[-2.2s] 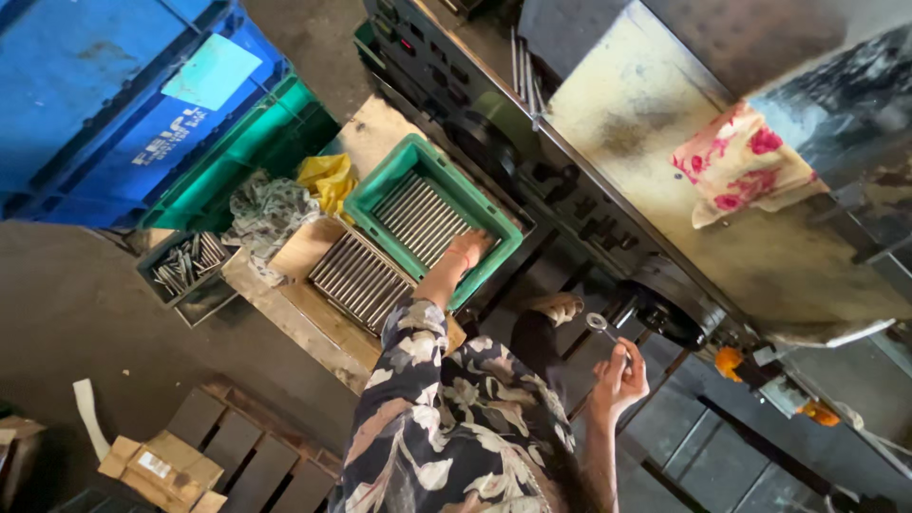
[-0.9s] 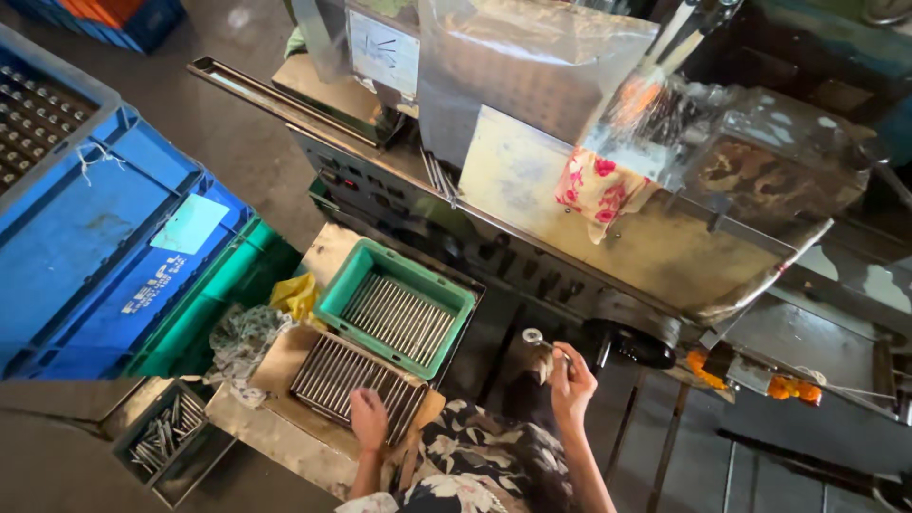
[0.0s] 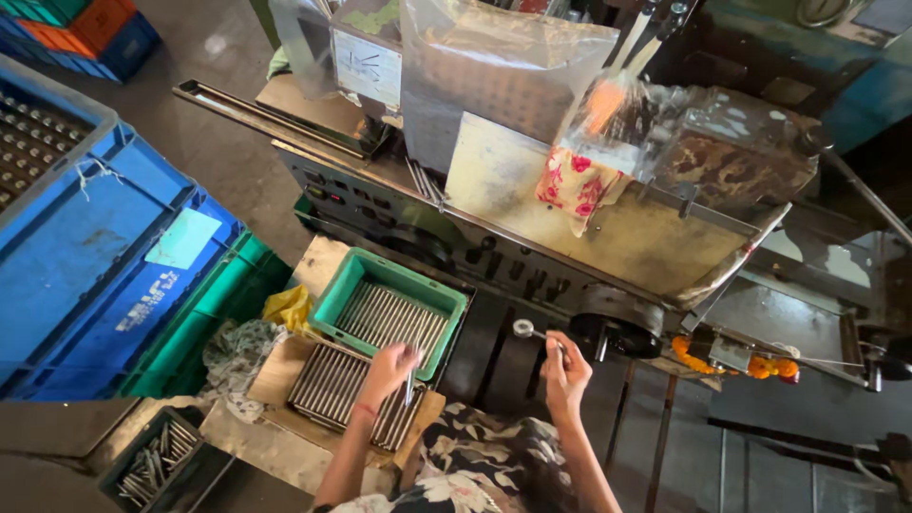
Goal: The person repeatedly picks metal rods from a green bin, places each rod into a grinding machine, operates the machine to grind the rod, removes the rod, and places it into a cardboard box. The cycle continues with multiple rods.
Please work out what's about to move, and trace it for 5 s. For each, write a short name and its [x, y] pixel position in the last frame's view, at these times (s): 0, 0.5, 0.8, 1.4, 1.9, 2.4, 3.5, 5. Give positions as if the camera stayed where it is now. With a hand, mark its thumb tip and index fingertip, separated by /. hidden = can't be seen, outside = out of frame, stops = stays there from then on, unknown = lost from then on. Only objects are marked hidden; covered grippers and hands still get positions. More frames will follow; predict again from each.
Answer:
ring-shaped metal driving dog: [529, 331] [568, 301] [596, 325] [617, 351] [617, 368] [584, 332] hidden [602, 80]
steel rod: [410, 379] [539, 338] [578, 331] [572, 382] [591, 396] [551, 368] [620, 141] [626, 102]
left hand: [426, 350]/[416, 353] [559, 311]/[567, 291] [603, 338]/[596, 315] [636, 359]/[624, 356] [649, 382]/[633, 376] [602, 337]/[591, 335] [625, 88]/[613, 92] [629, 83]/[610, 76]
right hand: [550, 342]/[549, 334] [595, 321]/[592, 313] [630, 346]/[615, 340] [634, 370]/[641, 367] [642, 393]/[646, 380] [600, 376]/[590, 379] [893, 218]/[907, 241] outside/[901, 279]

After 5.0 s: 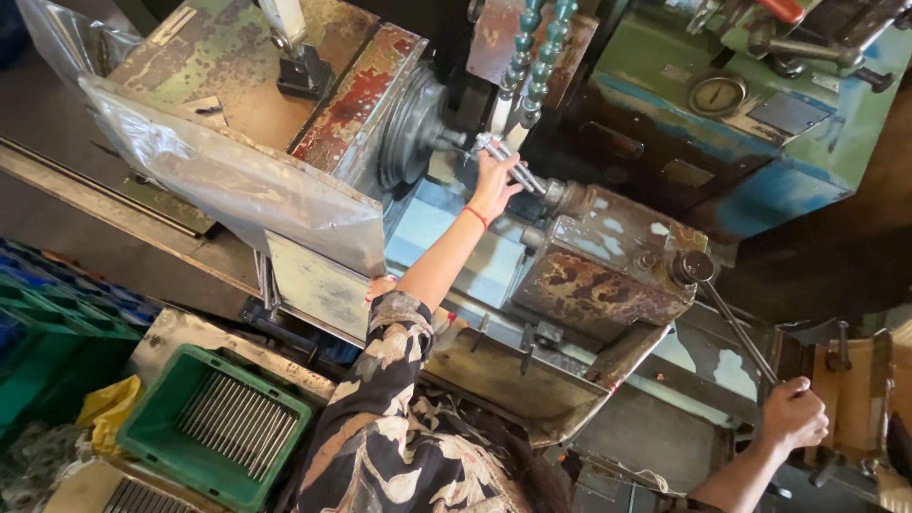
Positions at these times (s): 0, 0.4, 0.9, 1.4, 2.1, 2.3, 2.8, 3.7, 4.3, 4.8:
ring-shaped metal driving dog: [492, 145] [475, 152] [458, 153] [457, 154] [457, 155] [457, 155] hidden hidden hidden hidden
ring-shaped metal driving dog: [482, 144] [469, 154] [449, 156] [448, 157] [447, 214] [389, 270] [272, 379] [226, 418] [236, 374] [366, 416]
steel rod: [507, 167] [493, 173] [479, 169] [478, 167] [443, 237] [383, 284] [267, 389] [224, 425] [245, 387] [286, 444]
steel rod: [520, 170] [507, 173] [489, 167] [490, 166] [490, 162] [490, 162] [490, 162] hidden hidden hidden
left hand: [521, 152]/[503, 139] [508, 154]/[486, 140] [489, 150]/[466, 142] [488, 148]/[461, 137] [470, 224]/[457, 246] [408, 277]/[411, 277] [290, 369]/[278, 379] [242, 391]/[240, 416] [261, 384]/[270, 381] [310, 428]/[315, 413]
right hand: [808, 378]/[793, 390] [808, 376]/[794, 390] [796, 373]/[779, 396] [783, 376]/[785, 389] [610, 467]/[596, 459] [624, 461]/[613, 469] [317, 389]/[318, 391] [256, 408]/[259, 401] [248, 385]/[251, 378] [389, 434]/[396, 423]

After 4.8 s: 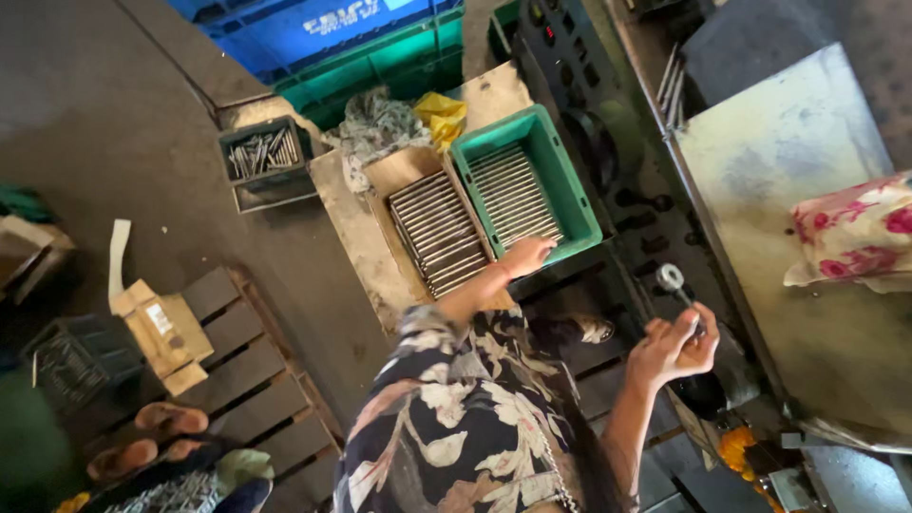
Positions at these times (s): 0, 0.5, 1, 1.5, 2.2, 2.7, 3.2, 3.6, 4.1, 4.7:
ring-shaped metal driving dog: [674, 282] [646, 314] [621, 322] [613, 260] [610, 277] [615, 260] [629, 275] [634, 283] [611, 285] [495, 224]
steel rod: hidden hidden hidden [591, 261] [592, 279] [600, 267] [603, 285] [575, 316] [558, 312] [499, 257]
left hand: [556, 249]/[565, 241] [471, 297]/[456, 284] [473, 271]/[464, 273] [596, 270]/[612, 240] [613, 296]/[617, 274] [634, 282]/[625, 273] [642, 298]/[635, 291] [652, 300]/[639, 296] [626, 296]/[615, 296] [498, 204]/[495, 222]
right hand: [694, 312]/[694, 308] [663, 338]/[665, 335] [636, 343]/[642, 337] [637, 286]/[632, 277] [643, 280]/[621, 296] [632, 290]/[640, 286] [622, 330]/[613, 326] [643, 327]/[625, 338] [601, 327]/[615, 347] [641, 344]/[632, 357]

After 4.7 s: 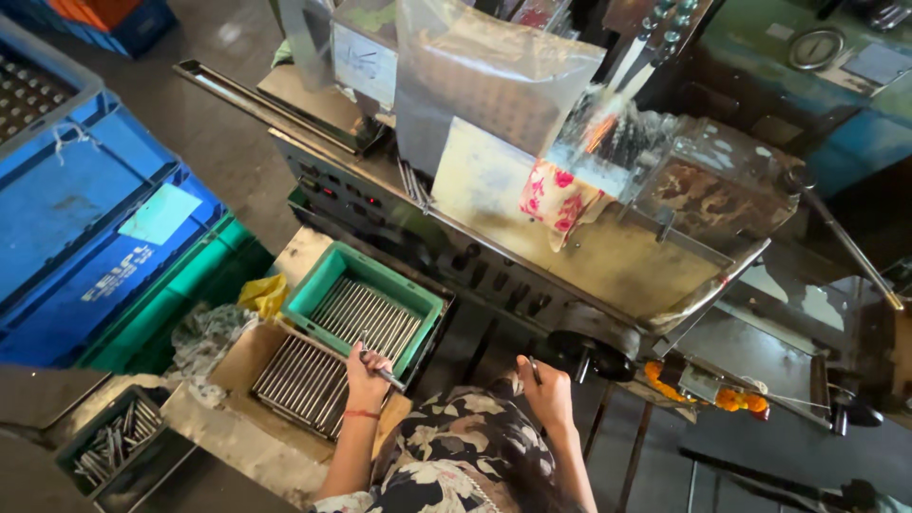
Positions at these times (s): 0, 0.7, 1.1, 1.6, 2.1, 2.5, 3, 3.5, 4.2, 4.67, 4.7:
ring-shaped metal driving dog: hidden hidden hidden hidden hidden [570, 108] [584, 106] [597, 100] [566, 110] [557, 114] [557, 113]
ring-shaped metal driving dog: [363, 351] [575, 193] hidden hidden hidden hidden hidden [588, 102] [558, 111] [572, 106] [572, 105]
steel rod: hidden hidden hidden hidden hidden [600, 123] [599, 129] [618, 123] [592, 127] stops
steel rod: [385, 375] [548, 244] [598, 164] [592, 169] [590, 169] [590, 164] [593, 160] [604, 132] [581, 134] [594, 126] [594, 124]
left hand: [356, 333]/[362, 349] [583, 196]/[579, 196] [604, 109]/[585, 113] [597, 109]/[592, 110] [600, 110]/[593, 112] [599, 110]/[591, 100] [610, 107]/[601, 105] [618, 100]/[603, 94] [595, 104]/[572, 101] [592, 97]/[570, 97] [592, 96]/[570, 97]
right hand: [520, 359]/[525, 374] [751, 261]/[753, 285] [868, 274]/[874, 308] [884, 287]/[870, 326] [889, 288]/[868, 328] [886, 296]/[874, 325] [895, 293]/[879, 317] [897, 297]/[873, 319] [896, 296]/[881, 315] [872, 294]/[862, 325] [871, 294]/[862, 323]

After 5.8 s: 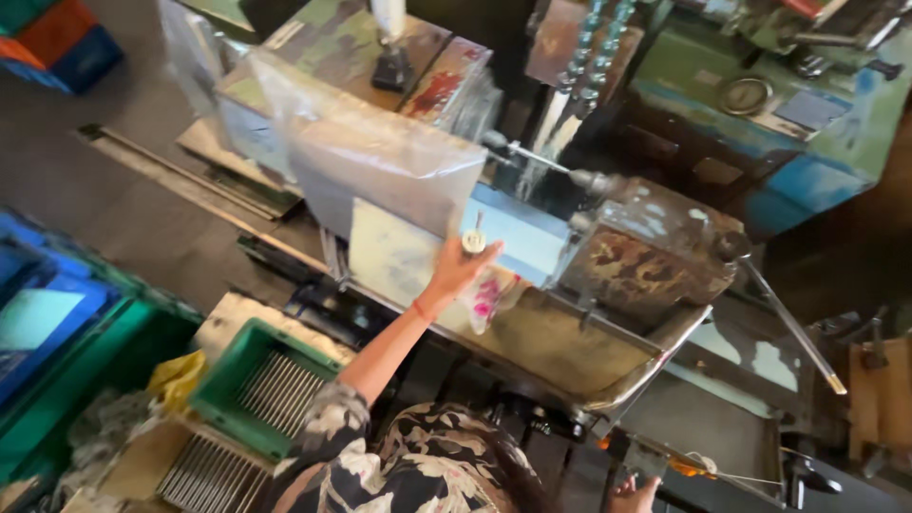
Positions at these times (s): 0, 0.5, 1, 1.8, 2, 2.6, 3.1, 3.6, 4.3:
ring-shaped metal driving dog: [475, 238] [358, 336] [306, 379] [319, 357] [347, 353] [456, 392] [456, 410] [435, 420] [382, 384]
steel rod: [472, 247] [353, 344] [304, 385] [322, 372] [348, 366] [334, 407] [277, 369] stops
steel rod: hidden hidden hidden hidden hidden hidden hidden [306, 475] [368, 434]
left hand: [499, 246]/[487, 257] [370, 331]/[364, 342] [322, 363]/[317, 388] [329, 366]/[335, 364] [359, 364]/[359, 366] [350, 396]/[352, 393] [313, 504]/[310, 510] [311, 470]/[301, 473] [390, 395]/[382, 370]
right hand: [660, 451]/[635, 449] [415, 358]/[407, 366] [353, 359]/[348, 372] [340, 358]/[340, 353] [363, 357]/[363, 352] [488, 411]/[489, 403] [482, 426]/[483, 418] [458, 433]/[462, 421] [409, 399]/[410, 389]

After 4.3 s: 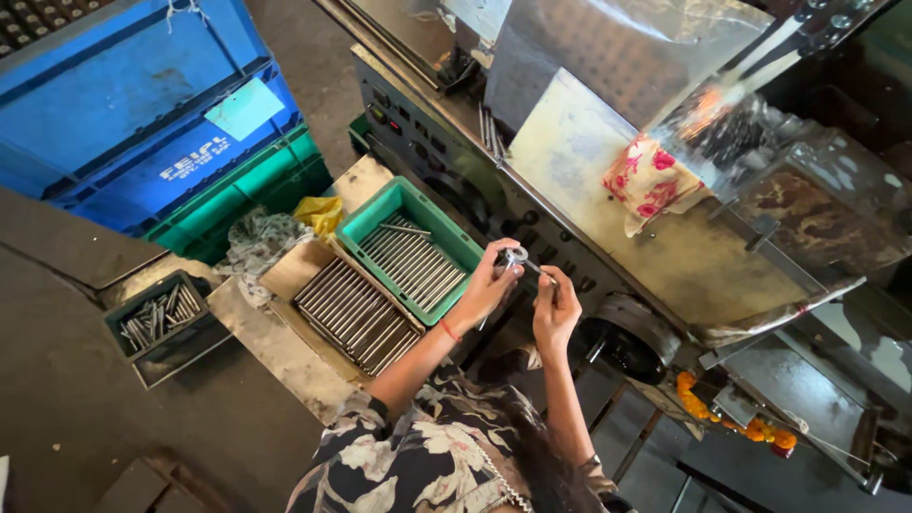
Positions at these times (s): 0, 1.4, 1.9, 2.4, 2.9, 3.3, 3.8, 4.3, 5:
ring-shaped metal driving dog: [519, 258] [528, 275] [545, 296] [545, 288] [542, 291] [537, 283] [547, 221] hidden hidden
steel rod: [493, 299] [516, 283] [533, 303] [497, 324] [502, 332] [512, 307] [517, 267] [676, 175] [689, 149]
left hand: [522, 271]/[519, 248] [552, 287]/[540, 280] [569, 309]/[556, 299] [557, 296]/[553, 294] [561, 296]/[547, 297] [552, 289]/[542, 290] [559, 224]/[551, 227] [720, 121]/[711, 124] [711, 100]/[702, 97]
right hand: [542, 277]/[542, 270] [555, 302]/[563, 293] [567, 324]/[572, 312] [552, 333]/[543, 336] [562, 325]/[553, 343] [547, 323]/[551, 338] [620, 224]/[625, 221] [627, 270]/[628, 272] outside

